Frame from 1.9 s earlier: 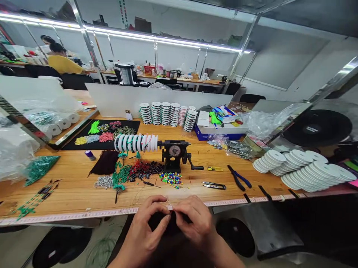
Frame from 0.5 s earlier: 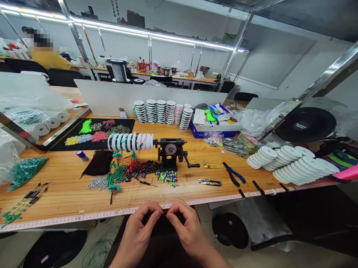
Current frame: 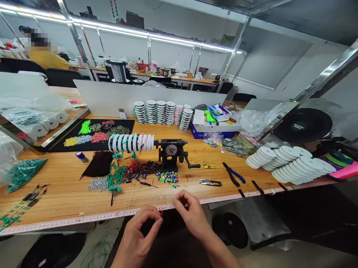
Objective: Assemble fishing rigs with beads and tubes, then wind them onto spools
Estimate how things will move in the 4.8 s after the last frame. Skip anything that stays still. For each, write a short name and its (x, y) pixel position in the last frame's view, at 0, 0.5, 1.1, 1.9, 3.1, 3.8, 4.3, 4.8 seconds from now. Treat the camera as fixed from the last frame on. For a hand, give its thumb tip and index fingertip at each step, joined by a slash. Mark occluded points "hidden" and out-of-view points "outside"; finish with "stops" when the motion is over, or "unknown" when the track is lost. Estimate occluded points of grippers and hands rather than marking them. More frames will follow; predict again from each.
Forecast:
fishing line rig with small red tube: (162, 214) (148, 215) (138, 217) (133, 218) (144, 206) stops
left hand: (162, 220)/(161, 225) (148, 223)/(147, 227) (138, 221)/(137, 226) (131, 225)/(131, 230) (144, 213)/(145, 217) (147, 212)/(147, 216) stops
right hand: (173, 200)/(175, 207) (164, 185)/(163, 187) (154, 179)/(153, 179) (147, 180)/(145, 180) (145, 198)/(147, 201) (148, 193)/(150, 198) (147, 192)/(151, 198) (145, 194)/(151, 198)

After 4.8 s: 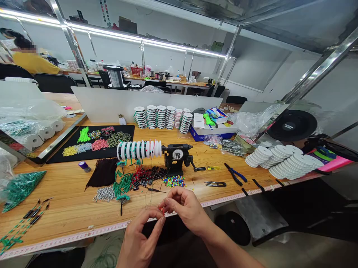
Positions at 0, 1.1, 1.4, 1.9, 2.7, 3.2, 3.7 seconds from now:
fishing line rig with small red tube: (163, 211) (162, 213) (162, 214) (164, 191) (155, 146) (144, 157) (150, 163)
left hand: (164, 219)/(165, 222) (162, 220)/(160, 228) (162, 220)/(160, 228) (163, 195)/(163, 199) (154, 148)/(155, 152) (143, 159)/(143, 161) (148, 168)/(148, 163)
right hand: (163, 200)/(166, 203) (164, 202)/(167, 206) (164, 202)/(167, 208) (166, 187)/(160, 189) (154, 139)/(155, 141) (170, 137)/(169, 135) (196, 163)/(193, 167)

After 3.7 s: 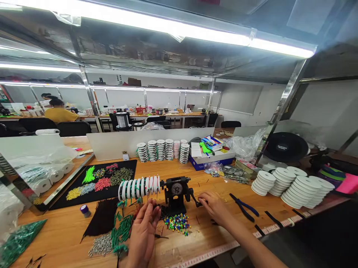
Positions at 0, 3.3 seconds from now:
black winder crank handle: (199, 203) (193, 179)
right hand: (200, 197)/(198, 201) (193, 175)/(195, 177)

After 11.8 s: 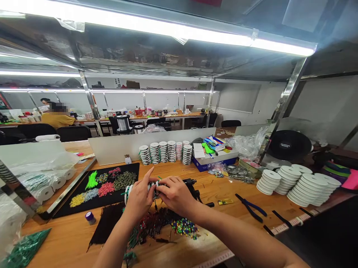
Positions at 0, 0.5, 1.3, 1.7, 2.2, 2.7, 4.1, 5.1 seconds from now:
fishing line rig with small red tube: (157, 185) (161, 173) (159, 184) (161, 186) (161, 185) (162, 185) (165, 182) (166, 185)
left hand: (153, 184)/(155, 168) (153, 186)/(154, 167) (153, 185)/(155, 171) (157, 183)/(160, 181) (156, 174)/(157, 177) (160, 179)/(160, 177) (163, 190)/(166, 181) (165, 185)/(164, 182)
right hand: (159, 195)/(157, 192) (158, 161)/(158, 171) (160, 182)/(158, 185) (160, 204)/(156, 200) (161, 205)/(156, 202) (165, 197)/(162, 184) (174, 182)/(172, 183) (178, 202)/(175, 204)

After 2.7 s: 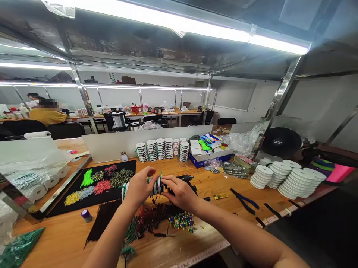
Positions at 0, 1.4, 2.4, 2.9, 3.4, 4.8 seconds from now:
left hand: (157, 176)/(157, 174) (160, 187)/(163, 179) (162, 182)/(161, 179) (160, 183)/(152, 167) (160, 183)/(149, 162) (164, 184)/(164, 179)
right hand: (162, 194)/(159, 181) (171, 178)/(169, 180) (174, 198)/(172, 201) (160, 183)/(161, 184) (160, 177)/(160, 177) (166, 227)/(165, 231)

